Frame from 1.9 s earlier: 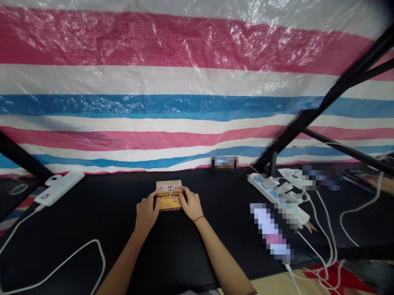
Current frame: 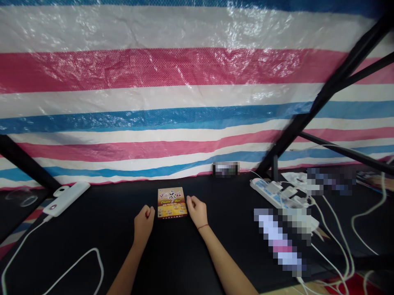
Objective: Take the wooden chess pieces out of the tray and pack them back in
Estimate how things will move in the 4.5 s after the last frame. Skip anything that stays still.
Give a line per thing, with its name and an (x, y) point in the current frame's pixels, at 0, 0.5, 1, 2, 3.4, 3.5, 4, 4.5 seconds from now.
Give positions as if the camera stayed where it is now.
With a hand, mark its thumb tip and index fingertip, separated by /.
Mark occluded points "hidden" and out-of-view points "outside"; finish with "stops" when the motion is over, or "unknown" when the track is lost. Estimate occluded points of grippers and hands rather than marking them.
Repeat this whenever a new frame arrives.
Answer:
yellow printed box lid: (172, 202) (172, 202) (172, 202) (172, 202) (135, 204) (138, 203) (142, 202) (142, 202)
left hand: (153, 209)/(145, 218) (153, 208)/(146, 218) (150, 204)/(148, 214) (152, 202)/(155, 199) (143, 201)/(145, 198) (146, 203)/(148, 200) (155, 205)/(157, 202) (155, 204)/(157, 202)

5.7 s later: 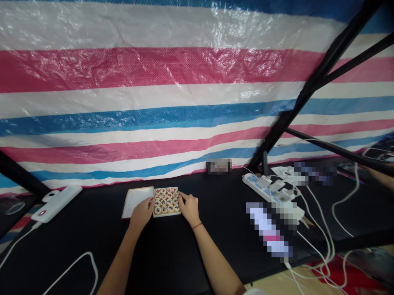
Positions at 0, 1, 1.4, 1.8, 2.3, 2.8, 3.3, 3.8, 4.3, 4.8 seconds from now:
round wooden chess piece: (158, 191) hidden hidden hidden (167, 193) (188, 188) stops
left hand: (153, 200)/(154, 199) (157, 190)/(157, 190) (157, 190)/(156, 192) (158, 191)/(158, 192) (166, 191)/(165, 191) (149, 194)/(150, 191) (154, 197)/(154, 192) (153, 201)/(154, 195) (161, 192)/(158, 197) (157, 193)/(155, 197)
right hand: (181, 197)/(177, 193) (180, 197)/(177, 193) (180, 197)/(177, 193) (180, 197)/(177, 193) (170, 200)/(168, 192) (191, 189)/(189, 188) (189, 190)/(188, 187) (180, 196)/(176, 197) stops

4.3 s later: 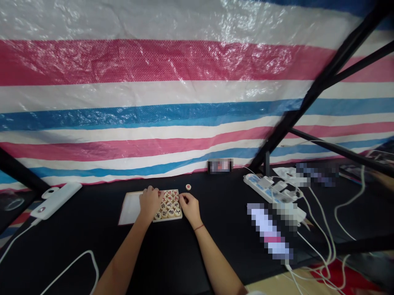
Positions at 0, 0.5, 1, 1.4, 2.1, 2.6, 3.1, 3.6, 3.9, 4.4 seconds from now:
round wooden chess piece: hidden hidden hidden (168, 193) (188, 185) (188, 185) stops
left hand: (161, 191)/(158, 195) (157, 192)/(155, 196) (156, 193)/(156, 196) (164, 190)/(163, 191) (138, 195)/(140, 193) (143, 195)/(144, 195) (144, 195)/(146, 194) (145, 196)/(147, 195) (150, 195)/(152, 194) (162, 191)/(160, 196)
right hand: (182, 196)/(178, 197) (182, 196)/(178, 198) (182, 196)/(178, 198) (173, 200)/(171, 192) (189, 186)/(188, 184) (188, 187)/(187, 184) (188, 187)/(187, 184) (186, 187)/(186, 184) (186, 186)/(186, 184) (181, 193)/(179, 193)

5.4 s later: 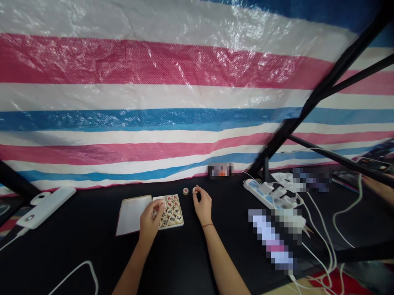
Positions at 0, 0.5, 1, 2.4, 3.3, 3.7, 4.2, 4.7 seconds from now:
round wooden chess piece: (163, 203) (168, 210) (194, 190) stops
left hand: (163, 205)/(162, 201) (166, 210)/(165, 208) (163, 208)/(164, 204) (161, 208)/(164, 206) (163, 200)/(162, 202) (164, 199)/(163, 204) (170, 196)/(167, 201) (174, 201)/(172, 201)
right hand: (196, 192)/(195, 188) (172, 219)/(168, 209) (194, 192)/(193, 186) (193, 194)/(191, 192) (179, 201)/(177, 201) (180, 200)/(178, 201) (180, 200)/(178, 201) (175, 207)/(172, 200)

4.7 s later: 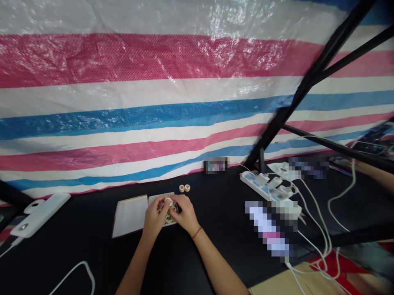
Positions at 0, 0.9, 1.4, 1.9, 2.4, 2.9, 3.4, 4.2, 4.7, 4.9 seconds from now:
round wooden chess piece: (168, 202) (191, 187) hidden hidden hidden hidden hidden hidden hidden hidden
round wooden chess piece: hidden (167, 206) (194, 187) stops
round wooden chess piece: hidden hidden hidden hidden hidden hidden (172, 197) (197, 187) (197, 187) hidden
round wooden chess piece: hidden hidden hidden hidden hidden hidden hidden (166, 203) (202, 186) (198, 185)
left hand: (168, 200)/(166, 201) (165, 210)/(167, 201) (166, 209)/(166, 200) (164, 209)/(165, 201) (156, 199)/(158, 196) (169, 196)/(168, 200) (171, 196)/(171, 195) (166, 208)/(165, 199) (170, 211)/(170, 201) (167, 210)/(169, 201)
right hand: (169, 206)/(167, 199) (167, 211)/(166, 201) (194, 188)/(194, 184) (194, 189)/(193, 187) (194, 189)/(193, 185) (177, 199)/(173, 199) (174, 201)/(172, 194) (190, 193)/(189, 189) (200, 187)/(201, 183) (198, 187)/(198, 184)

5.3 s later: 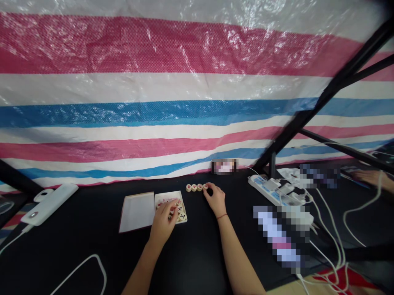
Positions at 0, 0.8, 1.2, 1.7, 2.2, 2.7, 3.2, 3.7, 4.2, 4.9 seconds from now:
round wooden chess piece: hidden hidden hidden hidden (171, 204) (192, 195) stops
left hand: (175, 209)/(178, 201) (159, 204)/(159, 204) (160, 208)/(160, 208) (170, 202)/(167, 200) (170, 208)/(171, 199) (165, 208)/(166, 199) (165, 208)/(168, 203) (162, 202)/(164, 198) (167, 205)/(165, 208) (169, 204)/(171, 200)
right hand: (206, 189)/(205, 186) (181, 197)/(178, 202) (180, 200)/(177, 201) (184, 202)/(182, 195) (181, 205)/(182, 199) (193, 196)/(192, 192) (191, 197)/(190, 194) (183, 202)/(183, 198) (180, 205)/(180, 203) (199, 197)/(199, 194)

